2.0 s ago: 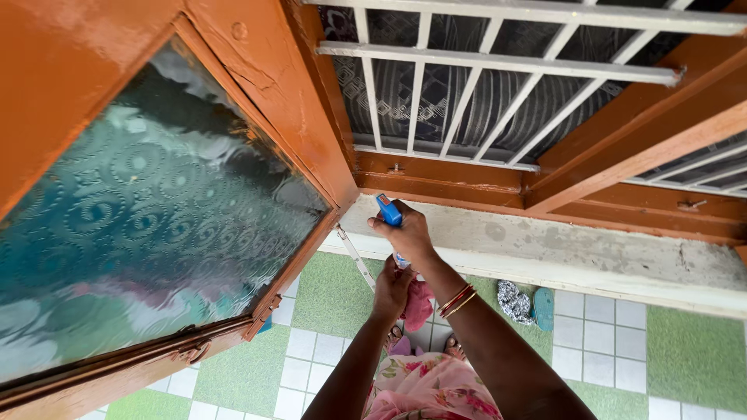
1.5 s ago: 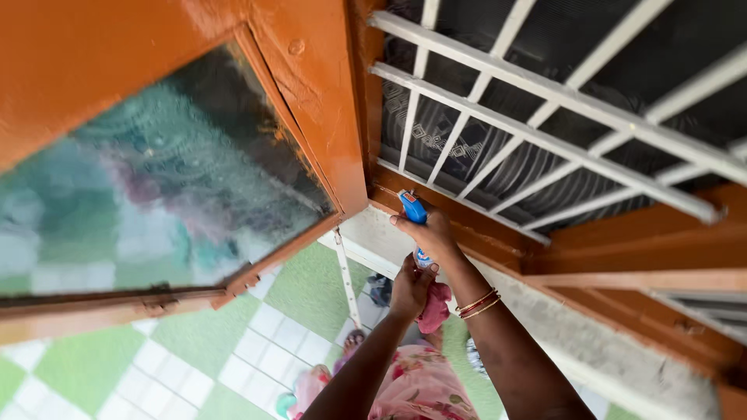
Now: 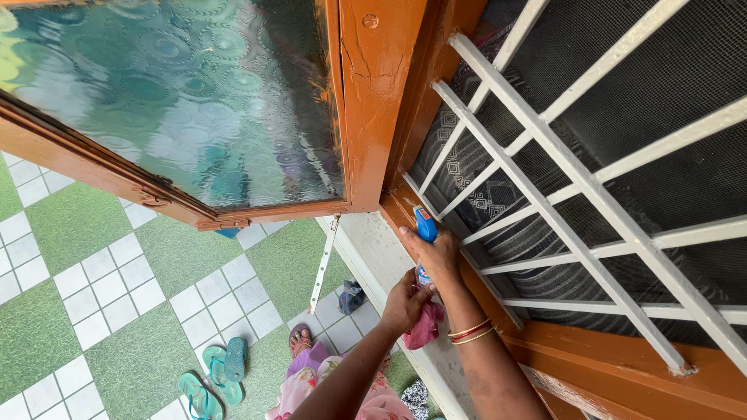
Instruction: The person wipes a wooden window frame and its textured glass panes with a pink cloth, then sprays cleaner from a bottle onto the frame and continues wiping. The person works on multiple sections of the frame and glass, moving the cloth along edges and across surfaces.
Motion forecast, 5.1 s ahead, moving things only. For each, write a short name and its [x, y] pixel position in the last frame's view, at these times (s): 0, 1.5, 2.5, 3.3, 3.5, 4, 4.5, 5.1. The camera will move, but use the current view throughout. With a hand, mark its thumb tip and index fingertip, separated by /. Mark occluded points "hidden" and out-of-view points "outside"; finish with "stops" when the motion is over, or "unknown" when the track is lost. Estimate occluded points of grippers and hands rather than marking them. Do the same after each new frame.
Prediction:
spray bottle with blue nozzle: [425, 245] [419, 249] outside outside outside outside outside hidden
pink cloth: [423, 325] [415, 328] [431, 338] [472, 407] [476, 412] outside outside hidden
left hand: [434, 285]/[423, 275] [427, 290]/[417, 275] [427, 333]/[433, 308] [477, 399]/[486, 383] [478, 401]/[490, 390] outside/[510, 412] outside unknown
right hand: [404, 230]/[417, 242] [401, 233]/[411, 243] [515, 401]/[545, 412] outside outside outside outside unknown

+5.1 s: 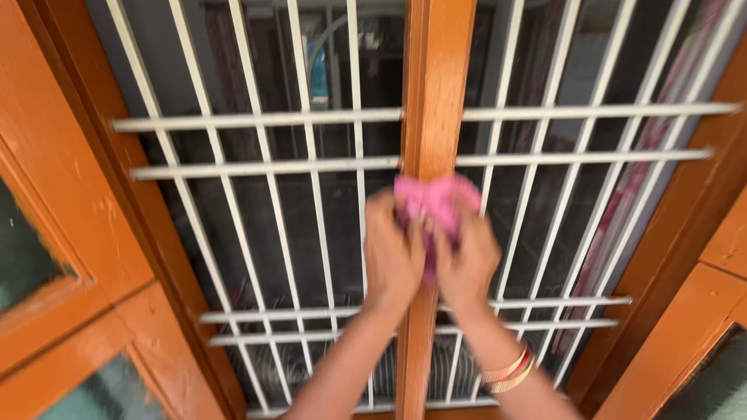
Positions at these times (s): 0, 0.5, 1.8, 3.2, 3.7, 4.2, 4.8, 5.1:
pink cloth: [433, 210] [475, 2] outside outside outside outside [423, 64] outside
left hand: [418, 219]/[398, 203] [451, 31]/outside outside outside outside outside [409, 120]/[397, 72] [415, 40]/outside
right hand: [438, 227]/[456, 204] [476, 51]/[491, 1] outside outside outside outside [413, 76]/[437, 27] outside

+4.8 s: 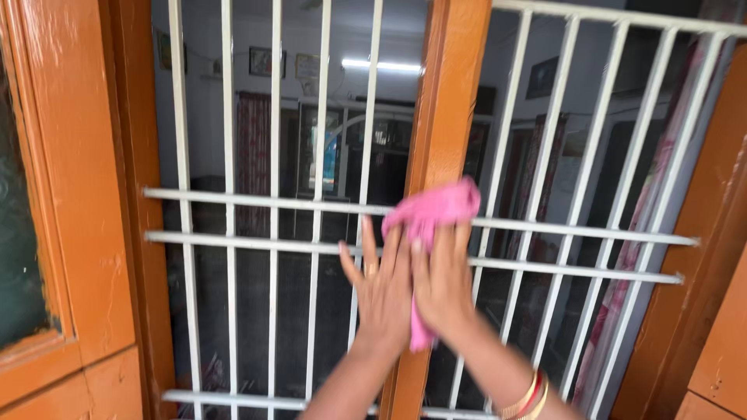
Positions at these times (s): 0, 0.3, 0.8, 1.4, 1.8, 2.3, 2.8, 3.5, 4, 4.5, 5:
pink cloth: [430, 228] [422, 175] [419, 289] outside outside [386, 352] outside outside outside outside outside
left hand: [414, 270]/[407, 228] [424, 208]/[403, 161] [406, 304]/[395, 258] outside outside [386, 393]/[363, 354] outside outside outside outside outside
right hand: [421, 240]/[443, 201] [425, 159]/[457, 128] [421, 264]/[440, 247] outside outside unknown

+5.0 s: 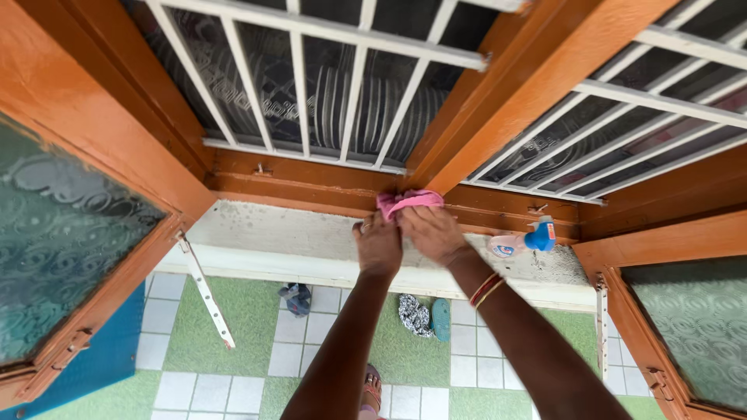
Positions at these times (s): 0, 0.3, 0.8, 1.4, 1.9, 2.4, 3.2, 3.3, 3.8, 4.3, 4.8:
pink cloth: [409, 203] [435, 209] [533, 92] [496, 121] [441, 182] [414, 217] [459, 229] [457, 231] [441, 217] [449, 229] [448, 246]
left hand: [399, 232]/[391, 218] [413, 212]/[406, 199] [496, 106]/[510, 59] [483, 136]/[474, 113] [433, 188]/[423, 181] [406, 218]/[401, 209] [446, 247]/[442, 235] [432, 248]/[433, 239] [434, 246]/[436, 233] [434, 258]/[434, 248] [435, 275]/[436, 272]
right hand: [410, 225]/[396, 209] [454, 211]/[476, 201] [554, 108]/[580, 86] [514, 141]/[537, 119] [452, 191]/[468, 183] [422, 222]/[434, 214] [460, 237]/[473, 227] [447, 234]/[458, 222] [444, 215]/[444, 200] [439, 231]/[437, 200] [445, 231]/[447, 223]

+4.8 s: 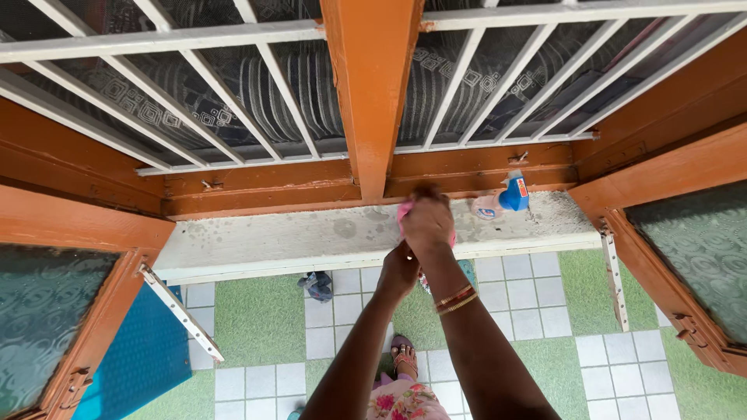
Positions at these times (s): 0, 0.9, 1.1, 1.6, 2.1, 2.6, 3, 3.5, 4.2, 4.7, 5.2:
pink cloth: [417, 219] [339, 230] [313, 196] [309, 172] [299, 172] [285, 169] [227, 171] [217, 189] [148, 191] [109, 193] [130, 218]
left hand: [415, 251]/[417, 246] [329, 239]/[326, 241] [293, 213]/[286, 202] [288, 191]/[292, 157] [261, 190]/[262, 159] [265, 198]/[257, 165] [213, 218]/[205, 196] [219, 236]/[197, 208] [146, 230]/[142, 208] [138, 232]/[135, 220] [162, 250]/[169, 237]
right hand: [410, 204]/[412, 194] [357, 227]/[351, 213] [327, 210]/[322, 187] [295, 193]/[308, 159] [273, 193]/[277, 165] [268, 188]/[276, 158] [215, 192]/[211, 166] [206, 226]/[190, 187] [158, 199]/[141, 171] [131, 201]/[106, 178] [136, 221]/[119, 202]

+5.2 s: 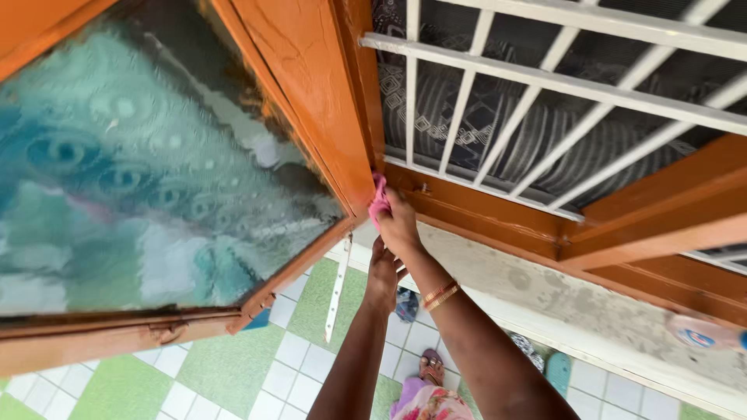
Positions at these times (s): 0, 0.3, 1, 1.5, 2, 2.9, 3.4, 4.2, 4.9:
pink cloth: [379, 201] [398, 200] [408, 182] [397, 207] [403, 211] [477, 244] [400, 212] [403, 212] [542, 265]
left hand: [390, 239]/[391, 229] [402, 244]/[407, 245] [374, 227]/[391, 215] [383, 245]/[400, 225] [392, 240]/[404, 223] [451, 263]/[457, 262] [400, 238]/[406, 232] [402, 240]/[407, 232] [540, 277]/[533, 262]
right hand: [382, 206]/[379, 185] [396, 214]/[398, 192] [378, 205]/[389, 178] [397, 217]/[387, 196] [404, 215]/[396, 190] [476, 254]/[472, 226] [407, 224]/[397, 205] [410, 226]/[397, 199] [535, 284]/[535, 254]

